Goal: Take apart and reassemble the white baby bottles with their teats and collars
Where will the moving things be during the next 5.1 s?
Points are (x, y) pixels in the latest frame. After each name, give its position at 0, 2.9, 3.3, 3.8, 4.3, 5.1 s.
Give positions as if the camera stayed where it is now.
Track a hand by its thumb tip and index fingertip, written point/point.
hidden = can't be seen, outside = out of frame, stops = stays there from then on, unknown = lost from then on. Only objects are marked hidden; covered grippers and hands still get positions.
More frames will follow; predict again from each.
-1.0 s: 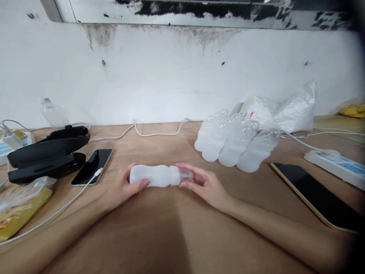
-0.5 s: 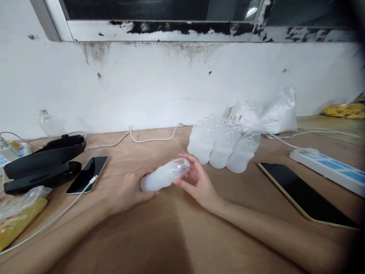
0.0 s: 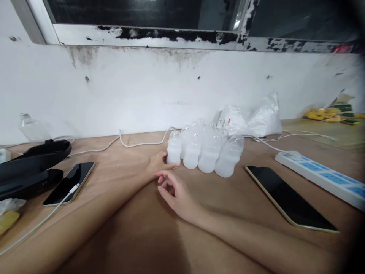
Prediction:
smartphone with timer display: (285, 196) (150, 184) (148, 185) (147, 184) (146, 184) hidden
right hand: (161, 188)/(155, 178) (150, 191)/(149, 177) (157, 178)/(151, 177) stops

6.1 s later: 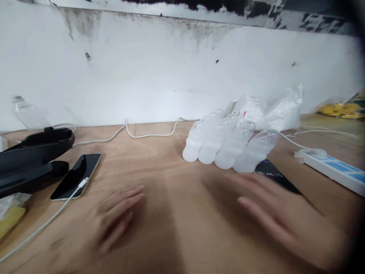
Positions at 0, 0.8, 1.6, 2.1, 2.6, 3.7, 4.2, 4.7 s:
white baby bottle body: (193, 148) (193, 148) (143, 198) (139, 201) (117, 183) (123, 230) (135, 204) (105, 145)
clear bottle cap: (199, 128) (199, 128) (171, 175) (168, 179) (175, 148) stops
white bottle collar ring: hidden hidden (156, 184) (153, 186) (125, 161) (159, 212) (160, 191) (170, 172)
clear silicone teat: hidden hidden hidden hidden (129, 148) (174, 201) (171, 188) (172, 168)
left hand: (133, 216)/(146, 197) (139, 239)/(153, 197) (145, 212)/(145, 174) (142, 209)/(144, 181) (126, 179)/(122, 164) (142, 220)/(154, 213) (144, 212)/(147, 195) (111, 147)/(100, 138)
right hand: (224, 211)/(206, 184) (174, 218)/(159, 189) (154, 178)/(162, 170) (156, 186)/(156, 174) (174, 151)/(172, 141) (165, 221)/(149, 199) (170, 191)/(153, 192) (171, 173)/(162, 164)

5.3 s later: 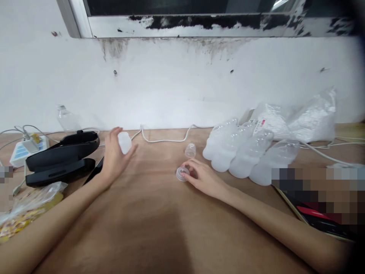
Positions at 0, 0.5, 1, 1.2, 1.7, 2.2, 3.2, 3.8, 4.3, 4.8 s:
white bottle collar ring: (182, 174) (173, 182) (175, 183) (176, 183) (167, 175) (162, 154) stops
clear silicone teat: (184, 171) (176, 179) (171, 151) (176, 150) (176, 150) (177, 154) (171, 155) stops
white baby bottle body: (224, 156) (224, 156) (224, 156) (224, 156) (224, 156) (224, 156) (221, 155) (166, 190) (165, 194) (155, 184)
clear bottle cap: hidden hidden hidden hidden hidden (235, 133) hidden (187, 183) (187, 190) (198, 175)
white bottle collar ring: hidden hidden hidden hidden hidden hidden hidden (175, 187) (175, 190) (163, 177)
left hand: (138, 149)/(127, 133) (180, 189)/(175, 179) (178, 189)/(175, 179) (178, 190)/(175, 178) (169, 180)/(166, 172) (159, 158)/(159, 151) (161, 180)/(165, 171) (176, 203)/(174, 172) (172, 201)/(174, 182) unknown
right hand: (182, 173)/(181, 171) (176, 178)/(176, 181) (173, 153)/(173, 150) (176, 149)/(176, 148) (178, 150)/(177, 149) (178, 155)/(176, 151) (211, 137)/(214, 127) (176, 185)/(181, 179) (172, 201)/(168, 189) (188, 184)/(181, 165)

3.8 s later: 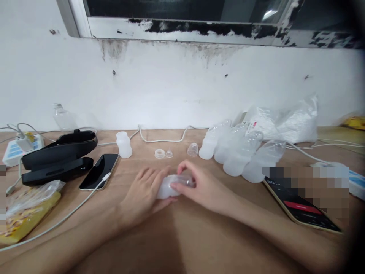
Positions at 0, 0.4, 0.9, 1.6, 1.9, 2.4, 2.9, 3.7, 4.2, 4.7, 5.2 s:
white baby bottle body: (164, 188) (163, 192) (154, 182) (141, 169) (144, 170) (161, 191) (158, 186) (143, 154) (140, 148) (138, 146) (137, 143)
clear bottle cap: (185, 181) (184, 187) (195, 173) (198, 159) stops
white bottle collar ring: (174, 184) (174, 187) (162, 175) (148, 160) (149, 160) (175, 185) (175, 184) (177, 161) (167, 180) stops
clear silicone teat: hidden hidden hidden (151, 155) (152, 152) (184, 183) (182, 182) (185, 161) (169, 176) (170, 176) (172, 175)
left hand: (174, 199)/(172, 170) (170, 198)/(173, 180) unknown
right hand: (174, 182)/(179, 177) (171, 198)/(167, 187) (185, 182)/(179, 164) (195, 161)/(195, 150) (190, 163)/(192, 150) (167, 183)/(175, 187) (173, 186)/(165, 170) (179, 169)/(173, 158) (167, 186)/(166, 172) (169, 184)/(167, 172) (172, 177)/(168, 172)

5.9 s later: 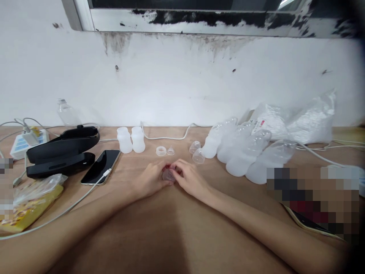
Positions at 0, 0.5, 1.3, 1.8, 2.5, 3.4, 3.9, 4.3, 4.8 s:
white bottle collar ring: (168, 175) (152, 151) (154, 151) hidden hidden (151, 149) stops
clear silicone teat: (171, 170) (179, 150) (176, 149) (181, 150) stops
white baby bottle body: (212, 145) (212, 145) (212, 145) (212, 145) (201, 141) (155, 171) (155, 171) (155, 170) (159, 168)
clear bottle cap: (220, 127) (220, 127) (220, 127) (220, 124) (221, 117) (210, 135) (205, 141) (203, 145) (202, 145)
white bottle collar ring: hidden hidden hidden hidden (213, 126) (164, 152) (163, 151) (165, 151) (172, 156)
clear silicone teat: hidden hidden hidden hidden hidden (168, 143) (168, 142) (169, 142) (178, 148)
left hand: (171, 181)/(174, 168) (156, 159)/(157, 153) (158, 153)/(162, 151) (159, 160)/(162, 155) (164, 173)/(163, 151) (161, 169)/(162, 163) (161, 168)/(162, 162) (161, 168)/(162, 161) (164, 175)/(162, 159)
right hand: (172, 168)/(169, 172) (182, 151)/(179, 151) (172, 150)/(173, 149) (180, 142)/(182, 136) (206, 129)/(214, 115) (209, 136)/(203, 129) unknown

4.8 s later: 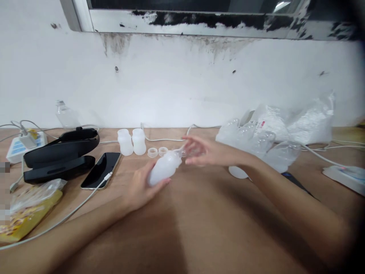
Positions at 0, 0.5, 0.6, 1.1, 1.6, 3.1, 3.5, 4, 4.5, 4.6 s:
white baby bottle body: (161, 171) (164, 186) (158, 186) (156, 185) (122, 152) stops
white bottle collar ring: (175, 158) (183, 176) (182, 173) (182, 160) (180, 179) (165, 160) stops
clear silicone teat: (181, 151) (192, 172) (189, 169) (186, 156) (183, 175) (174, 156) (175, 156) (177, 158) stops
white baby bottle with cap: (246, 158) (246, 158) (246, 158) (246, 158) (246, 158) (246, 158) (246, 158) (247, 161) (193, 173) (186, 178)
left hand: (168, 179)/(165, 162) (169, 191)/(171, 179) (167, 186)/(171, 183) (162, 190)/(169, 170) (127, 157)/(117, 147) (164, 164)/(163, 156) (165, 164)/(164, 155) (165, 164)/(168, 158) (201, 189)/(193, 165) (194, 193)/(186, 172)
right hand: (189, 155)/(181, 141) (179, 182)/(170, 177) (184, 188)/(167, 163) (191, 164)/(176, 166) (184, 187)/(177, 176) (173, 158)/(172, 149) (174, 158)/(173, 149) (246, 145)/(258, 138) (194, 178)/(195, 166) (185, 193)/(190, 182)

